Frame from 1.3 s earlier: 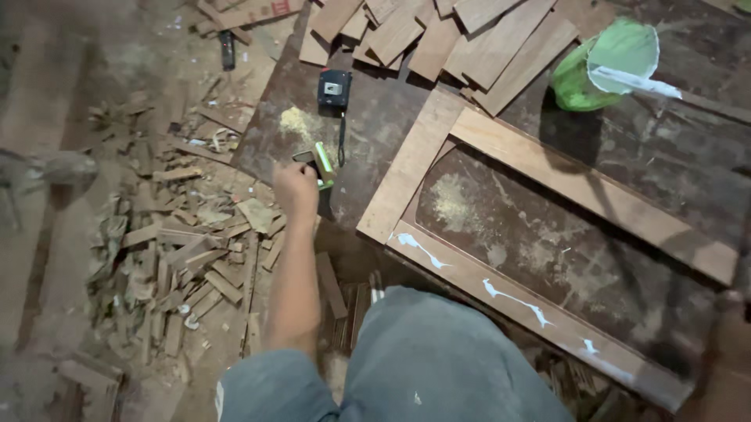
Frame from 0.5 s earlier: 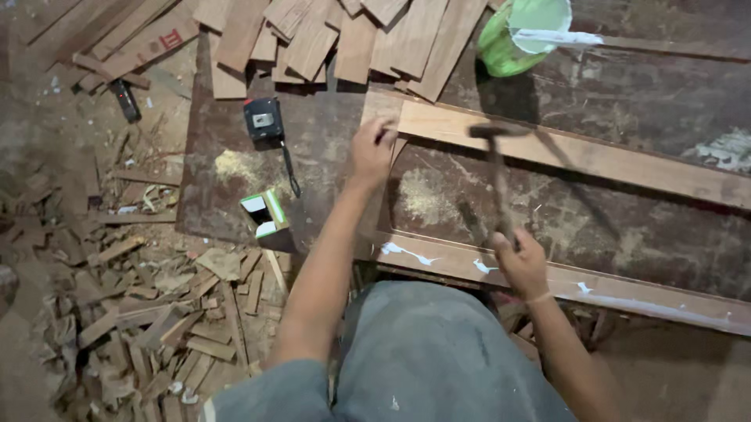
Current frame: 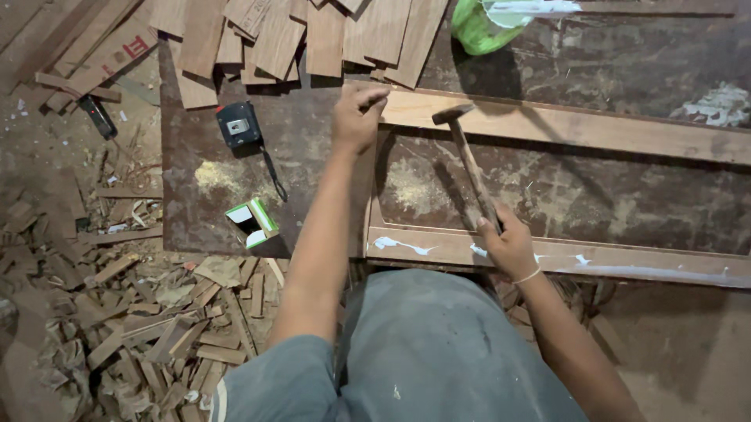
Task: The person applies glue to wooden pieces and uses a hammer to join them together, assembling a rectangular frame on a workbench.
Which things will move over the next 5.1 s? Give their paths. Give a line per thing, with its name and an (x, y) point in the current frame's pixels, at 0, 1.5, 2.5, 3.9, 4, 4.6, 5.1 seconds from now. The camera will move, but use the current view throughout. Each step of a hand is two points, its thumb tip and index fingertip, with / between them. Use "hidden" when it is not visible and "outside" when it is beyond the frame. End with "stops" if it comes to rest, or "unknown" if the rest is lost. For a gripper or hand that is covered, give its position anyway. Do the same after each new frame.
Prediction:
hammer with wooden handle: (472, 168) (427, 126) (433, 121) (462, 113) (431, 116) (452, 199) (462, 210)
glue-tipped wooden stick: (610, 7) (610, 7) (610, 7) (610, 7) (610, 7) (610, 7) outside
left hand: (378, 102)/(382, 90) (392, 130)/(387, 89) (392, 127)/(386, 88) (390, 130)/(386, 89) (389, 128)/(385, 88) (376, 155)/(365, 143) (233, 240)/(227, 234)
right hand: (482, 219)/(485, 200) (460, 191)/(451, 151) (459, 186)/(456, 150) (466, 181)/(479, 155) (454, 188)/(446, 172) (480, 222)/(480, 203) outside

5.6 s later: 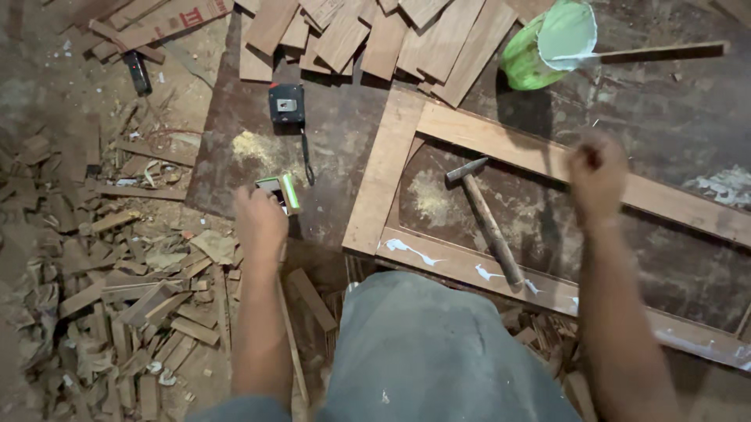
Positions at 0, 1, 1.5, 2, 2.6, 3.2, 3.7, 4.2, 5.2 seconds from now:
hammer with wooden handle: (488, 223) (523, 186) (476, 146) (471, 129) (468, 133) (466, 140) (477, 132) (471, 147) (461, 182)
small green nail box: (278, 195) (293, 182) (293, 182) (293, 182) (293, 182) (293, 182) (293, 182) (293, 182) (280, 181)
left hand: (271, 196)/(268, 192) (409, 135)/(415, 122) (442, 105)/(441, 97) (439, 103)/(439, 99) (443, 119)/(438, 75) (440, 118)/(433, 68) (430, 115)/(425, 70) (429, 118)/(439, 86) (278, 185)/(270, 181)
right hand: (580, 155)/(584, 146) (513, 237)/(519, 222) (484, 200)/(494, 161) (482, 189)/(485, 148) (482, 195)/(485, 152) (479, 200)/(482, 159) (480, 192)/(486, 152) (481, 206)/(481, 168) (487, 194)/(486, 171)

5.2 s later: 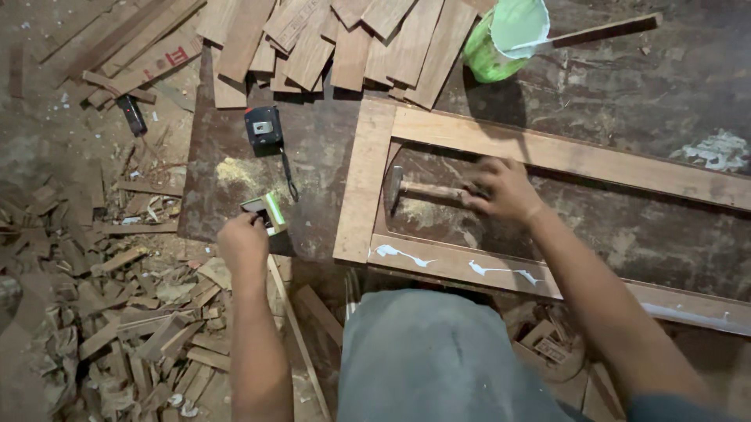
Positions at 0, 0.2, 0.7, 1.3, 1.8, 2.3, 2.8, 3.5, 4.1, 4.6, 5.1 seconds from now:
hammer with wooden handle: (440, 192) (445, 192) (445, 192) (531, 220) (711, 321) outside outside outside outside outside outside
small green nail box: (264, 213) (268, 216) (308, 254) (448, 178) (507, 180) stops
left hand: (263, 218)/(255, 214) (261, 223)/(257, 221) (296, 266)/(291, 263) (427, 188)/(426, 180) (465, 169)/(454, 169) (750, 229)/outside outside (723, 240)/(735, 224) (728, 234)/(739, 226) (733, 233)/(746, 224) (744, 228)/(740, 223)
right hand: (472, 199)/(468, 175) (427, 144)/(428, 112) (408, 122)/(407, 105) (512, 220)/(514, 219) (690, 334)/(670, 342) outside outside outside outside outside outside

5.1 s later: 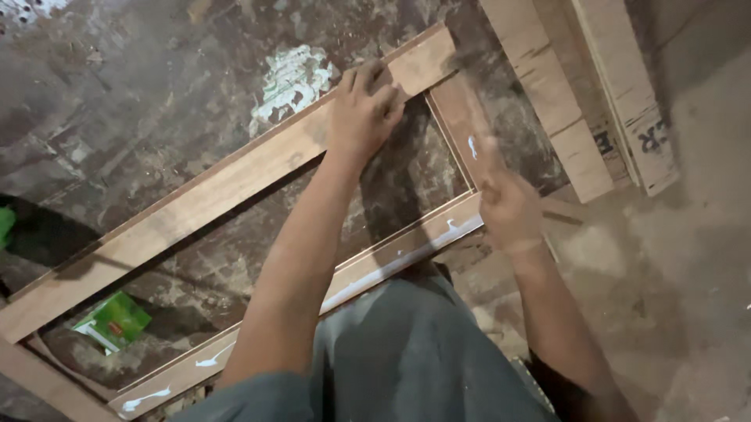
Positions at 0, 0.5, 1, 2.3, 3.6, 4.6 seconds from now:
hammer with wooden handle: (476, 123) (501, 114) (496, 119) (463, 170) (493, 77) (490, 66)
small green nail box: (114, 322) (114, 322) (114, 322) (151, 246) (192, 70) (192, 70)
left hand: (399, 94)/(388, 95) (394, 103)/(385, 97) (410, 63)/(381, 33) (155, 252)/(157, 246) (418, 51)/(419, 39) (385, 21)/(381, 17)
right hand: (497, 172)/(498, 168) (499, 171)/(504, 157) (488, 186)/(499, 150) (473, 226)/(479, 180) (532, 133)/(516, 89) (534, 130)/(522, 83)

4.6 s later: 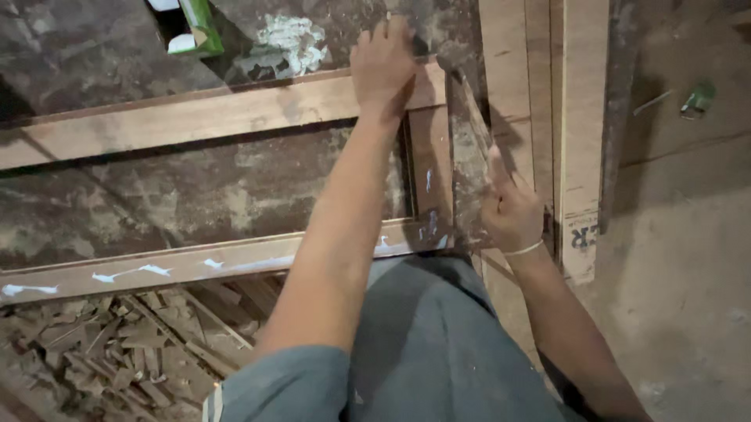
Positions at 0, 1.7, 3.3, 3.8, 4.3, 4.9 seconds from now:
hammer with wooden handle: (479, 123) (457, 112) (464, 121) (497, 118) (470, 127) (549, 140)
right hand: (494, 192)/(498, 151) (460, 177)/(469, 132) (461, 187)/(471, 145) (485, 194)/(501, 156) (479, 200)/(488, 161) (496, 199)/(527, 182)

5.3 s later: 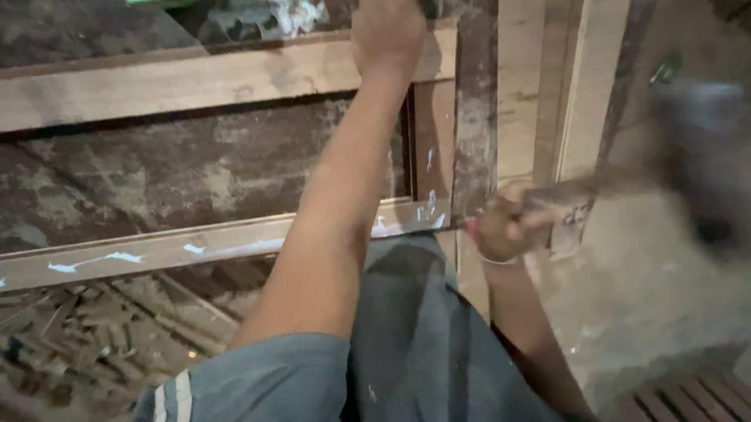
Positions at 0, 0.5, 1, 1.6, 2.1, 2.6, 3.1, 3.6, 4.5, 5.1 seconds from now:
hammer with wooden handle: (610, 182) (488, 149) (449, 159) (357, 177) (328, 176) (328, 179) (268, 174) (197, 163) (189, 151) (171, 153)
left hand: (405, 5)/(405, 1) (419, 61)/(423, 14) outside outside outside outside (18, 81)/(8, 69) (129, 100)/(106, 93) (129, 98)/(118, 95) (126, 71)/(103, 34)
right hand: (479, 178)/(496, 146) (472, 202)/(495, 174) (424, 223)/(454, 190) (341, 244)/(370, 204) (328, 241)/(347, 200) (330, 246)/(345, 205) (290, 245)/(297, 202) (246, 218)/(218, 186) (250, 213)/(206, 180) (233, 210)/(187, 183)

